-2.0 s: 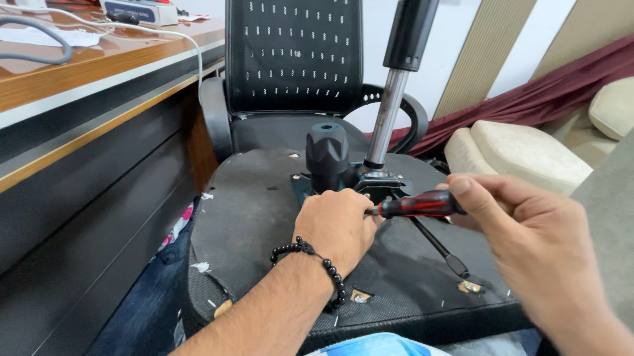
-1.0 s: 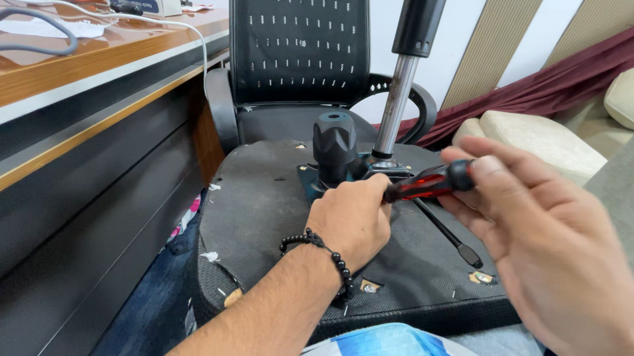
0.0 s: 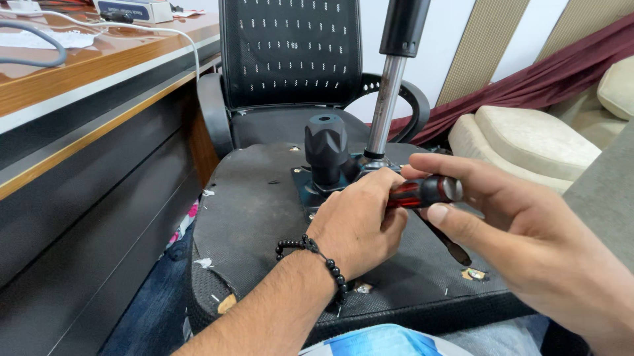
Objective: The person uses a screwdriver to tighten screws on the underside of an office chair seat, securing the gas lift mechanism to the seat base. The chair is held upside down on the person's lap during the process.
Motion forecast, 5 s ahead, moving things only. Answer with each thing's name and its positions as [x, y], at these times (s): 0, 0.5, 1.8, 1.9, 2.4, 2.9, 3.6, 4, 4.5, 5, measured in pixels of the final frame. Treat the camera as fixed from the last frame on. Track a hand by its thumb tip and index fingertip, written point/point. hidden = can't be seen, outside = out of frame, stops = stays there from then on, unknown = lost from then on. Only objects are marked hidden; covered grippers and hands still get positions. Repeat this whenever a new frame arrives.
red and black screwdriver: [416, 193] [409, 203] [413, 199] [414, 202] [410, 199] [416, 192] [415, 199] [413, 199] [411, 206] [412, 209]
left hand: [403, 211]/[402, 189] [391, 221]/[387, 162] [402, 212]/[398, 196] [401, 217]/[400, 195] [411, 219]/[401, 200] [407, 209]/[403, 192] [402, 214]/[397, 196] [403, 217]/[398, 198] [402, 221]/[393, 209] [394, 218]/[392, 205]
right hand: [434, 208]/[413, 166] [409, 210]/[407, 184] [449, 178]/[454, 200] [447, 185]/[462, 202] [440, 199]/[460, 199] [456, 177]/[465, 220] [461, 188]/[471, 220] [452, 190]/[458, 216] [432, 206]/[441, 190] [445, 231]/[459, 223]

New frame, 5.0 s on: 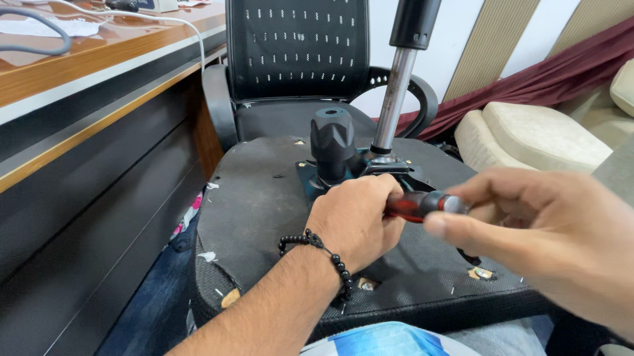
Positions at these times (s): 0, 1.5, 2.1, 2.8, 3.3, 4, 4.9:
red and black screwdriver: [418, 206] [408, 199] [417, 198] [417, 196] [426, 189] [430, 195] [409, 204]
left hand: [399, 215]/[398, 202] [403, 210]/[383, 164] [398, 210]/[374, 213] [403, 206]/[388, 198] [400, 205]/[385, 203] [400, 210]/[388, 205] [399, 211]/[393, 196]
right hand: [452, 229]/[466, 221] [438, 201]/[449, 205] [447, 194]/[448, 186] [455, 193]/[467, 211] [451, 194]/[451, 168] [452, 206]/[460, 177] [441, 210]/[459, 214]

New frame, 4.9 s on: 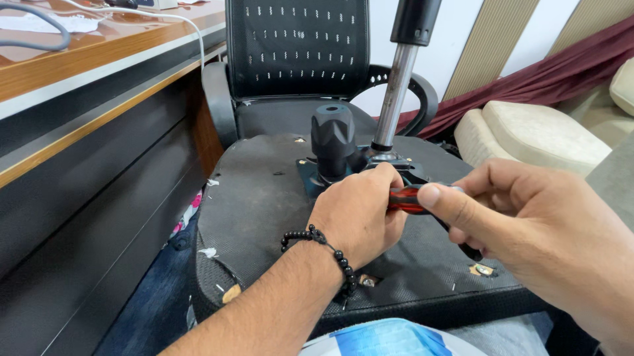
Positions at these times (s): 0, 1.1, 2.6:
right hand: [443, 206]/[461, 210] [434, 210]/[446, 196] [452, 171]/[467, 221]

